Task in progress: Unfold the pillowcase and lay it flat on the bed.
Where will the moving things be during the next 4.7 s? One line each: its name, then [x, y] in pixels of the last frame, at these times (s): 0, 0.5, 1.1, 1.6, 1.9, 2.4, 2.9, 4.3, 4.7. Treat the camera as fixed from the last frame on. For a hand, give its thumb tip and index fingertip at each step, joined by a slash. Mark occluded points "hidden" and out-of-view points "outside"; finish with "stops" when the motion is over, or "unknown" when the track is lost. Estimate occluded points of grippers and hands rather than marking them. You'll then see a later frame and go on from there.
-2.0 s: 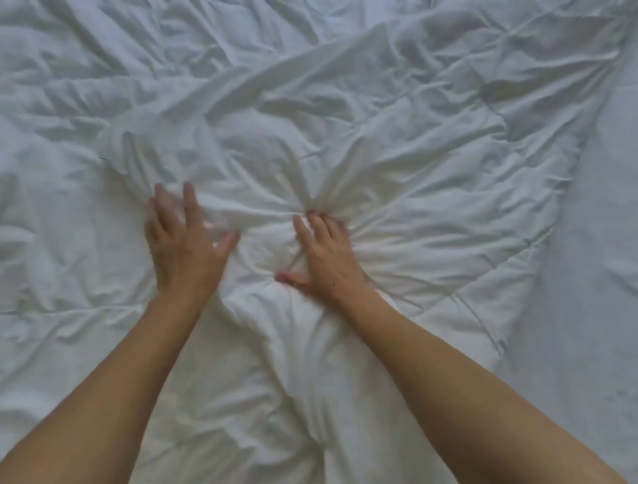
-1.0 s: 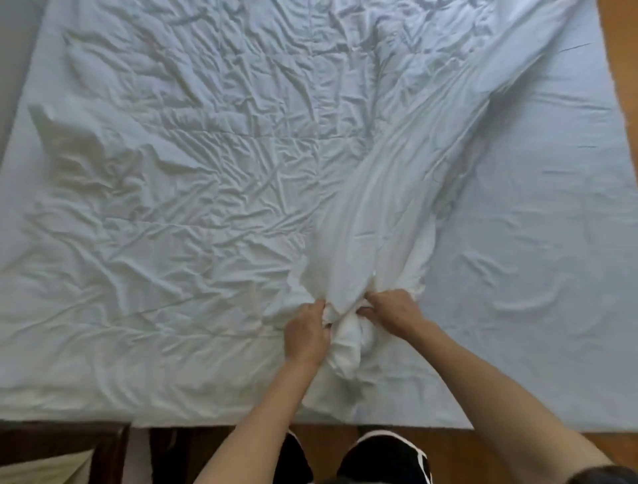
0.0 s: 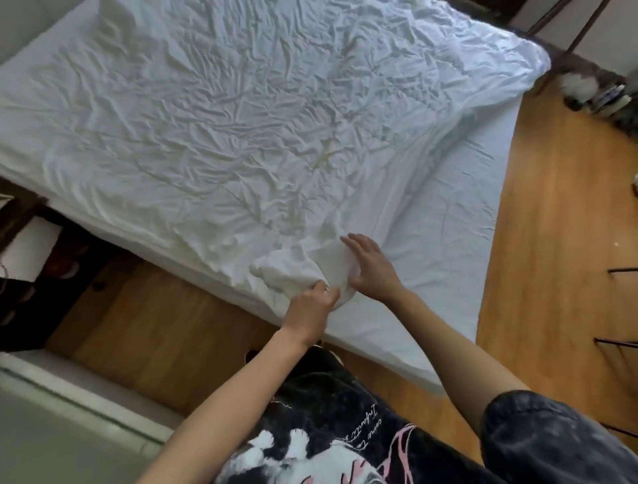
white quilted duvet: [279, 105] [400, 162] [498, 242] [314, 124] [314, 124] [314, 124] [314, 124] [444, 104] [296, 191]
left hand: [314, 322]/[326, 310] [451, 396]/[466, 385] [519, 461]/[521, 434] [553, 474]/[542, 452] [566, 406]/[559, 395] [602, 288]/[589, 284] [558, 178]/[546, 176] [499, 156]/[492, 151] [559, 140]/[544, 141]
right hand: [353, 272]/[344, 236] [472, 354]/[458, 331] [554, 395]/[534, 379] [590, 431]/[570, 411] [611, 380]/[592, 362] outside/[622, 253] [597, 166]/[582, 163] [507, 114]/[494, 120] [558, 86]/[544, 94]

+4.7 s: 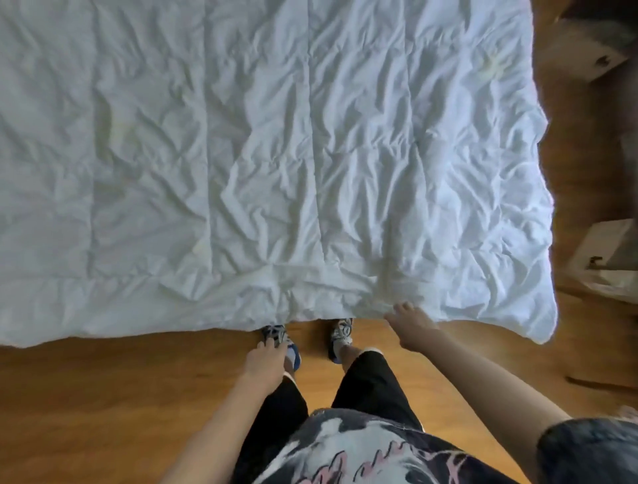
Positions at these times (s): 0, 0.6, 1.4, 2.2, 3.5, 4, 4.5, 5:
white quilted duvet: [239, 120] [239, 120] [449, 169] [247, 75] [247, 75] [247, 75] [247, 75] [182, 209]
left hand: [275, 359]/[285, 339] [428, 299]/[428, 289] [517, 325]/[535, 316] [509, 429]/[503, 426] outside outside [32, 400]/[50, 384] [107, 334]/[116, 322]
right hand: [405, 329]/[388, 315] [499, 301]/[497, 276] [590, 292]/[594, 292] [626, 368]/[613, 359] [206, 454]/[213, 441] [59, 466]/[75, 445] [156, 359]/[169, 339] [215, 331]/[212, 324]

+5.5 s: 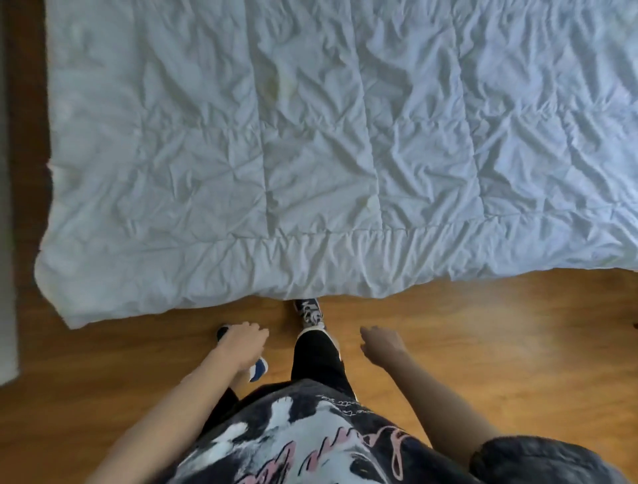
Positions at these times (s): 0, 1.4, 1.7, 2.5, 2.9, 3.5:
white quilted duvet: [359, 100] [359, 100] [359, 100] [221, 79] [191, 27] outside
left hand: [259, 340]/[260, 336] outside outside [80, 46]/[100, 55] outside/[21, 46] outside
right hand: [366, 341]/[366, 336] outside outside [95, 149]/[102, 151] [32, 156]/[49, 158] outside

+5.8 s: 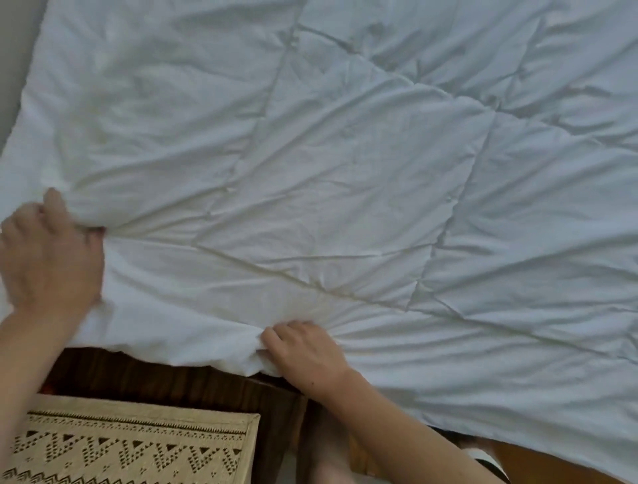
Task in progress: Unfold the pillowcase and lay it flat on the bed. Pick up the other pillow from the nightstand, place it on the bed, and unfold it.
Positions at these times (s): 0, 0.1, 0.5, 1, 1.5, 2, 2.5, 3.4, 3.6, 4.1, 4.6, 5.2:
white quilted duvet: [389, 170] [394, 167] [551, 83] [625, 142] stops
right hand: [263, 345]/[276, 346] [274, 352]/[277, 349] [320, 385]/[297, 361] outside outside outside outside outside outside outside outside outside

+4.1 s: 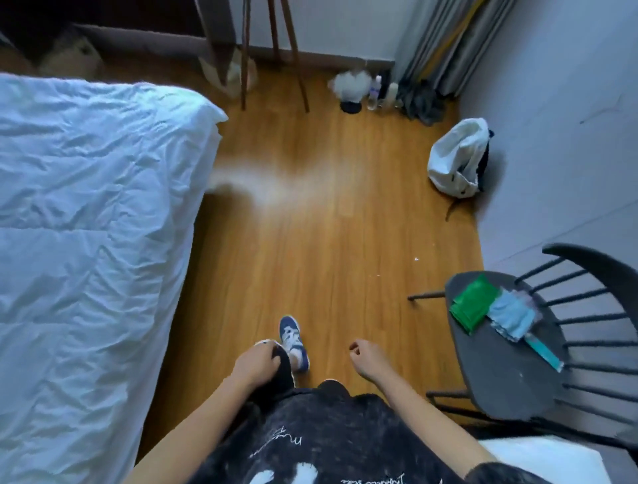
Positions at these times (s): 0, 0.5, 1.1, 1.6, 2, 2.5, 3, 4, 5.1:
left hand: [276, 355]/[276, 351] [272, 174]/[273, 175] [226, 53]/[226, 60] [166, 6]/[169, 14] outside outside outside outside outside
right hand: [355, 351]/[350, 350] [330, 185]/[329, 189] [270, 31]/[269, 41] outside outside outside outside outside outside

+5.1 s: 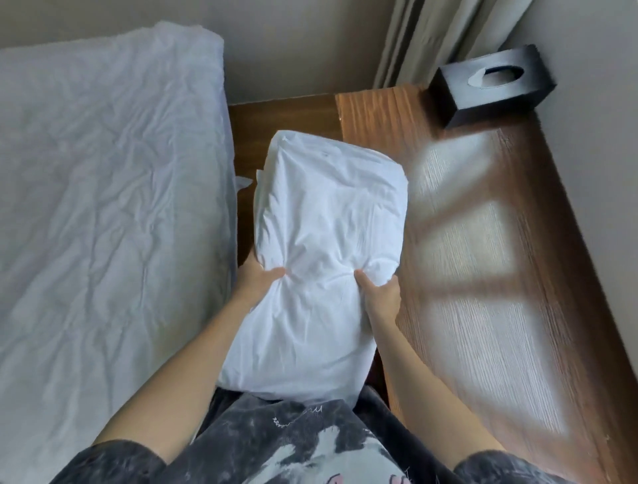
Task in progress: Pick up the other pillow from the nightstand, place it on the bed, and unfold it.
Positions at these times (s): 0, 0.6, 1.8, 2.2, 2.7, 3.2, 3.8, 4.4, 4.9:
white pillowcase: [319, 269] [153, 259] outside [11, 290] [34, 300] [18, 311] [27, 296] [26, 251] [47, 239]
left hand: [286, 272]/[264, 248] [105, 272]/[76, 271] outside [66, 327]/[48, 356] [90, 314]/[102, 331] [94, 305]/[85, 304] [102, 287]/[88, 282] [78, 201]/[54, 204] [108, 186]/[99, 183]
right hand: [358, 270]/[382, 274] [152, 215]/[171, 204] outside [57, 278]/[39, 270] [88, 304]/[79, 298] [53, 329]/[28, 318] [46, 317]/outside outside [73, 161]/[64, 152]

